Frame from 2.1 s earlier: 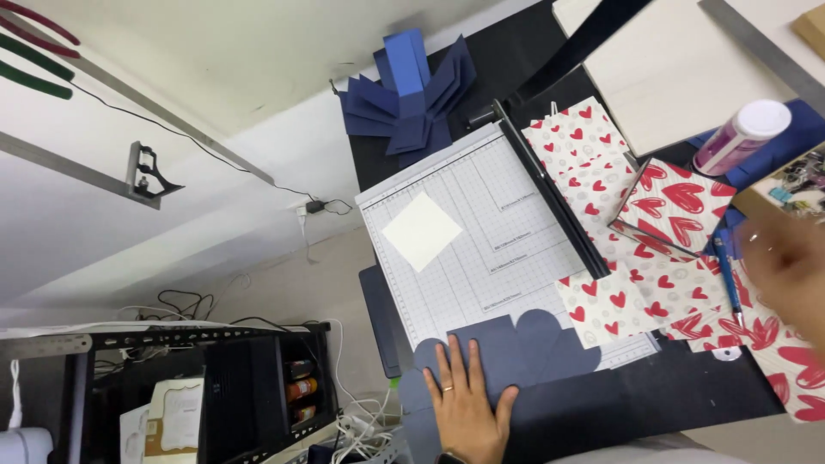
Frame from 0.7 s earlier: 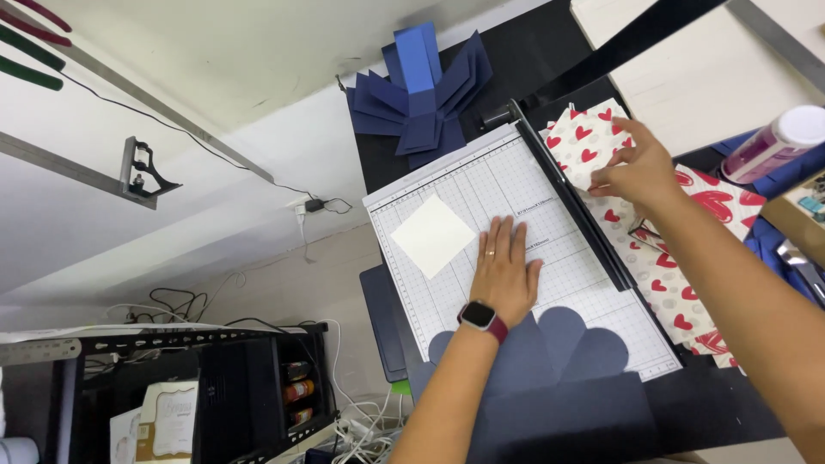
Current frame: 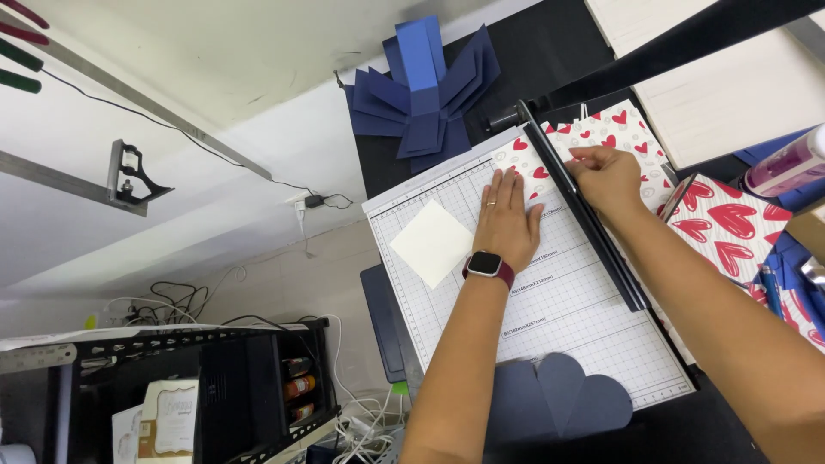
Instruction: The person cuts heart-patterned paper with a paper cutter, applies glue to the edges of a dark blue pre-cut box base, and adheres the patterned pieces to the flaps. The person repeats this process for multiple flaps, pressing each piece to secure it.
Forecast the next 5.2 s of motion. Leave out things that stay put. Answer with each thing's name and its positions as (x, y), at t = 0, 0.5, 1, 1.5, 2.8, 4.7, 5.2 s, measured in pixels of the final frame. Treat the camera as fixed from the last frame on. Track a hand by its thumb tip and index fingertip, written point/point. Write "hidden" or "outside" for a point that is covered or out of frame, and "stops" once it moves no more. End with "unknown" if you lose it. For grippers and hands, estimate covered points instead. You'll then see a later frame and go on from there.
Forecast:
small heart-patterned paper square: (532, 164) (525, 162) (524, 164) (525, 162) (523, 163) (524, 170) (525, 178)
black paper cutter blade arm: (690, 39) (690, 39) (690, 39) (690, 39) (690, 39) hidden (645, 299)

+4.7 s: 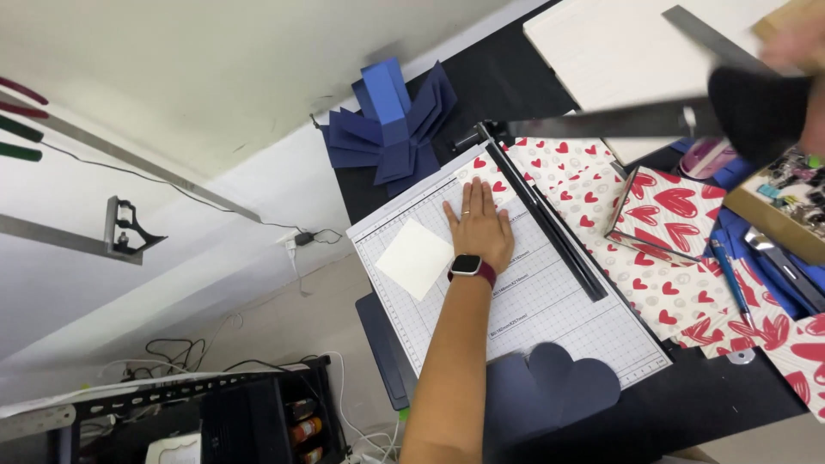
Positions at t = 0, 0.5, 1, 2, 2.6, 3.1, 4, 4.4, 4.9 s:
small heart-patterned paper square: (487, 179) (488, 185) (489, 204) (683, 277) (499, 398) (492, 405) stops
dark blue box base with heart-shaped corners: (518, 425) (518, 425) (518, 425) (522, 449) (521, 442) (519, 449) stops
black paper cutter blade arm: hidden (622, 287) (568, 88) stops
left hand: (504, 212)/(487, 185) (509, 213)/(485, 185) (521, 237)/(487, 203) outside/(526, 439) (503, 460)/(476, 439) outside/(479, 450) stops

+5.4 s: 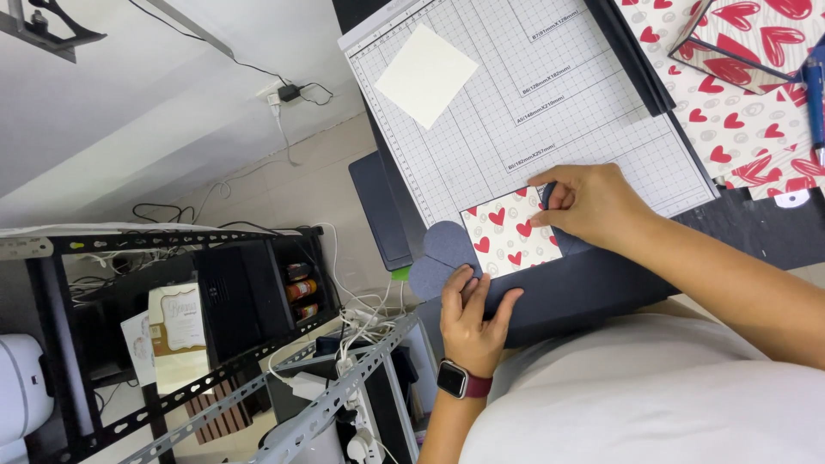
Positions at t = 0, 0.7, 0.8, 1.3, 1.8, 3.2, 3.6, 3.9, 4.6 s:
small heart-patterned paper square: (511, 233) (513, 233) (514, 233) (529, 221) (564, 221) (508, 211) stops
dark blue box base with heart-shaped corners: (526, 282) (529, 284) (529, 285) (552, 269) stops
purple and white glue bottle: outside outside outside outside outside outside (602, 89) (578, 98) (577, 100)
left hand: (520, 288)/(485, 276) (516, 279)/(488, 259) (524, 266)/(489, 237) (557, 255)/(518, 181) (581, 248)/(534, 179) (456, 219)/(521, 172) (456, 206)/(525, 177) stops
right hand: (540, 222)/(536, 187) (547, 269)/(522, 183) (550, 273)/(526, 186) (556, 246)/(517, 170) (615, 134)/(613, 118) outside (589, 104)/(582, 73) (561, 114)/(571, 75) (559, 111)/(574, 73)

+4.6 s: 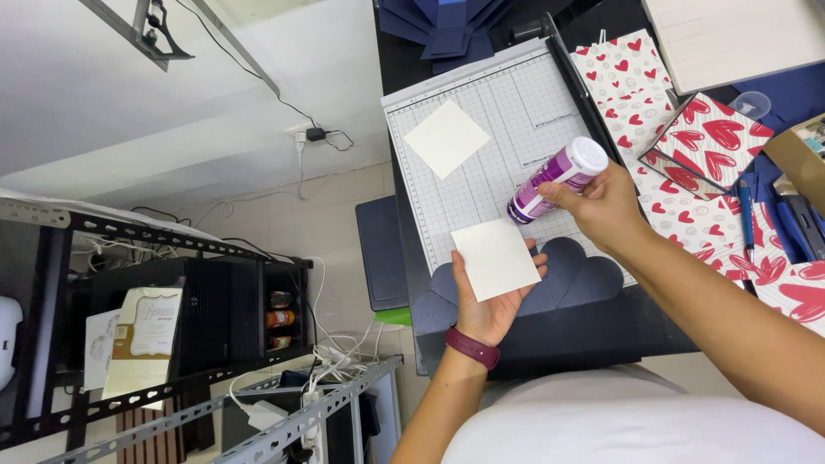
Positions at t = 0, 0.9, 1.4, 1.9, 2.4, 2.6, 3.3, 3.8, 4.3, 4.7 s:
purple and white glue bottle: (557, 182) (572, 217) (579, 233) (561, 241) (572, 237) (579, 236) (533, 253) (528, 256) (543, 259) (549, 258)
left hand: (448, 248)/(513, 234) (444, 244)/(502, 227) (449, 247)/(501, 230) (446, 245)/(501, 226) (448, 250)/(503, 224) (448, 250)/(504, 225) (441, 242)/(504, 225) (434, 237)/(505, 234) (442, 247)/(506, 233) (446, 253)/(510, 228)
right hand: (542, 187)/(557, 161) (557, 226)/(569, 199) (564, 243)/(574, 214) (539, 251)/(547, 223) (558, 247)/(566, 236) (562, 247)/(572, 233) (518, 264)/(527, 236) (511, 268)/(521, 240) (521, 275)/(536, 248) (535, 273)/(548, 246)

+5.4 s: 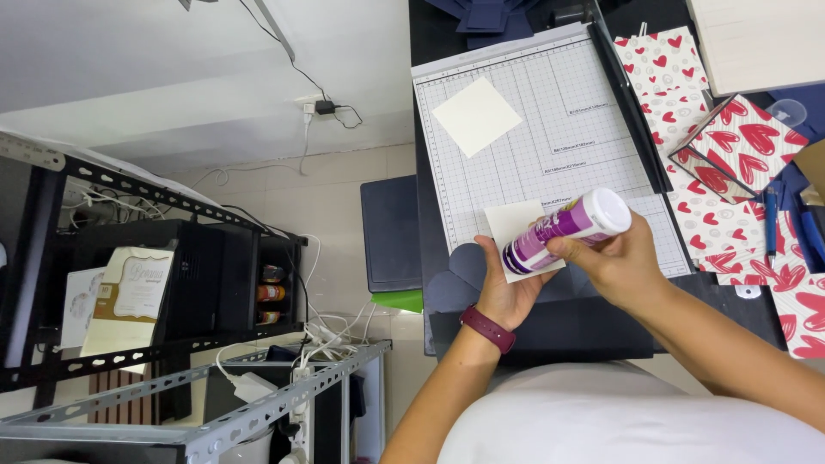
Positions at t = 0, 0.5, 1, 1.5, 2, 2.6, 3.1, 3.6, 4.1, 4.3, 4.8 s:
purple and white glue bottle: (565, 232) (558, 206) (549, 180) (552, 174) (567, 170) (590, 167) (590, 194) (574, 218) (578, 204) (595, 219) outside
left hand: (470, 227)/(539, 213) (472, 226)/(538, 209) (477, 232)/(543, 217) (477, 232)/(543, 219) (478, 232)/(542, 218) (485, 228)/(543, 220) (484, 226)/(541, 217) (481, 224)/(537, 211) (482, 228)/(542, 216) (480, 226)/(533, 207) (492, 242)/(533, 222)
right hand: (544, 243)/(558, 213) (539, 214)/(556, 196) (531, 185)/(549, 161) (533, 177)/(551, 153) (547, 174)/(565, 149) (572, 170)/(594, 145) (570, 199)/(589, 176) (555, 228)/(571, 202) (556, 212)/(573, 187) (570, 227)/(588, 204) outside

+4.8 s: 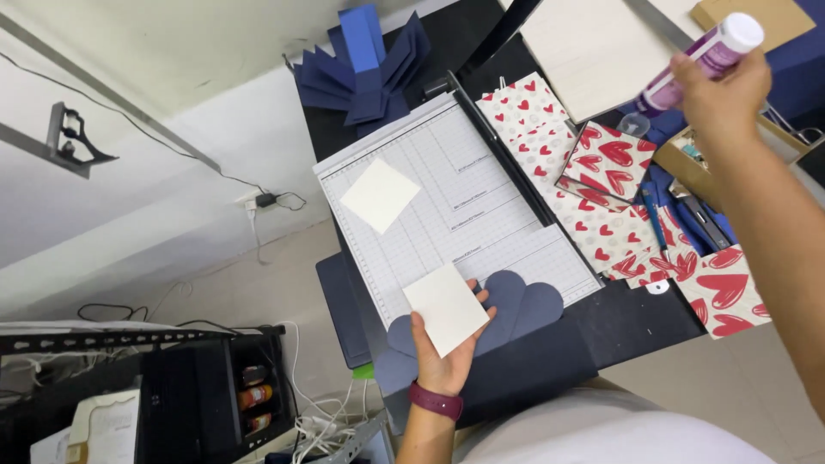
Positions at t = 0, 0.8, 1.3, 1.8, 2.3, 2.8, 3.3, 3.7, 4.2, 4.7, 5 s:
small heart-patterned paper square: (446, 309) (456, 308) (488, 318) (524, 291) (471, 315) (464, 323) stops
purple and white glue bottle: (697, 66) (662, 90) (649, 98) (649, 98) hidden hidden hidden hidden hidden hidden hidden
left hand: (413, 313)/(453, 278) (432, 316)/(459, 275) (512, 353)/(465, 273) (496, 338)/(461, 291) (428, 353)/(427, 338) (441, 359)/(429, 337) stops
right hand: (678, 58)/(714, 50) (639, 122)/(670, 72) (490, 287)/(511, 299) (554, 271)/(550, 269) (507, 303)/(506, 308) (504, 314)/(502, 320) (502, 318)/(501, 319) (498, 316)/(499, 317) (496, 316)/(493, 298) (493, 323)/(485, 292) (492, 324)/(484, 293)

